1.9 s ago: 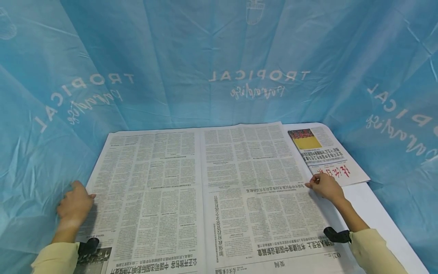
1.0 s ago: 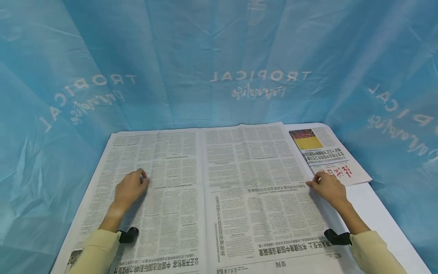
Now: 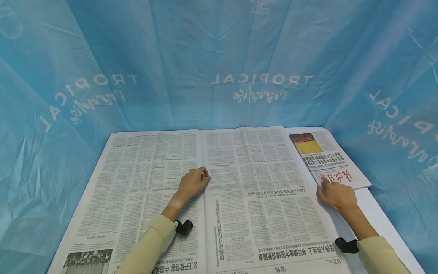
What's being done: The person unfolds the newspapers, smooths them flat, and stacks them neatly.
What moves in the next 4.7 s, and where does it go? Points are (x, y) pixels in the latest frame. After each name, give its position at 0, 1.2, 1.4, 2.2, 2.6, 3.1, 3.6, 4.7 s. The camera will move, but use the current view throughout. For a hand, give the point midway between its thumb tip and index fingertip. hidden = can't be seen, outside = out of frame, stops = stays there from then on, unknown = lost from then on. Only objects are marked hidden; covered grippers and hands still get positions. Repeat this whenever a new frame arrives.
newspaper with red masthead and yellow photo: (328, 158) (326, 161) (320, 162) (296, 169) (284, 173) (275, 175) (269, 177) (253, 183)
left hand: (209, 178) (230, 184) (230, 185) (229, 184) (230, 184) (230, 183) stops
right hand: (323, 185) (320, 190) (314, 191) (291, 200) (277, 204) (267, 209) (260, 213) (240, 223)

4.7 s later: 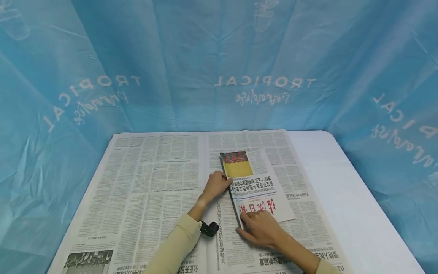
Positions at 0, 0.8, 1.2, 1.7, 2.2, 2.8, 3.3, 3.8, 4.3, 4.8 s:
newspaper with red masthead and yellow photo: (255, 186) (238, 191) (228, 196) (227, 198) (227, 198) (227, 199) (227, 198) (228, 197) (229, 197) (226, 200)
left hand: (231, 183) (218, 185) (206, 187) (202, 167) (206, 164) (205, 164) (202, 164) (202, 166) (201, 167) (197, 164)
right hand: (242, 226) (250, 208) (251, 210) (250, 212) (249, 212) (249, 213) (257, 197) (252, 202) stops

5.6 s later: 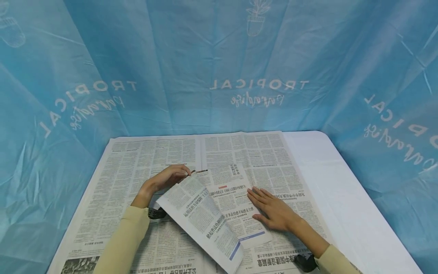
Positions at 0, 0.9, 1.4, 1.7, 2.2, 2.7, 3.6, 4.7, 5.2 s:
newspaper with red masthead and yellow photo: (214, 212) (210, 211) (214, 212) (217, 212) (218, 214) (218, 213) (218, 214) (217, 207) (217, 203)
left hand: (190, 175) (166, 200) (165, 189) (164, 186) (163, 184) (167, 192) (168, 193) unknown
right hand: (251, 206) (254, 205) (264, 207) (268, 209) (270, 192) (264, 189) (263, 192) (263, 185) (265, 183)

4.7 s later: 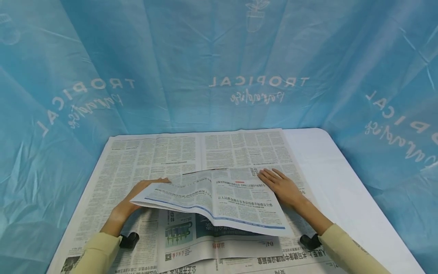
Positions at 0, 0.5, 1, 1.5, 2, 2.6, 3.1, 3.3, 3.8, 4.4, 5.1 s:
newspaper with red masthead and yellow photo: (216, 205) (216, 201) (218, 192) (217, 187) stops
right hand: (263, 183) (264, 181) (271, 175) (266, 176) (265, 178) (267, 181) (264, 180) (263, 180) (266, 185) (269, 199) (268, 200)

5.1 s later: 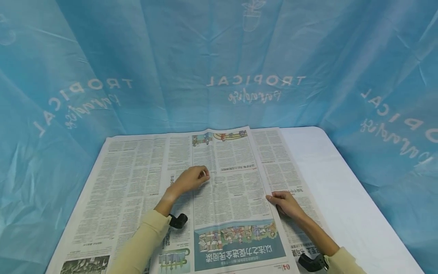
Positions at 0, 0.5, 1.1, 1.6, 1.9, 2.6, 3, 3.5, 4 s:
newspaper with red masthead and yellow photo: (215, 189) (215, 189) (213, 187) (213, 186) (212, 187) (214, 188) (223, 193) stops
left hand: (209, 178) (241, 177) (255, 170) (259, 172) (256, 174) (249, 173) (242, 171) (230, 171) (209, 174)
right hand: (267, 200) (269, 202) (269, 203) (270, 203) (272, 203) (267, 188) (264, 180) stops

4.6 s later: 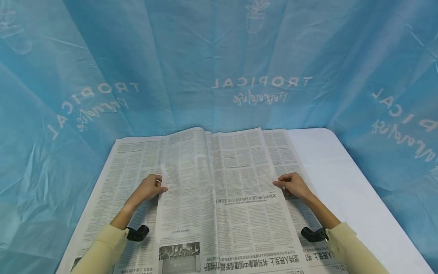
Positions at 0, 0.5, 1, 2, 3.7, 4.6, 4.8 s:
newspaper with red masthead and yellow photo: (216, 193) (215, 193) (212, 194) (207, 194) (198, 195) stops
left hand: (164, 188) (161, 192) (158, 193) (144, 194) (107, 197) (98, 195) (95, 194)
right hand: (276, 184) (276, 185) (276, 185) (282, 183) (300, 184) (305, 184) (305, 184)

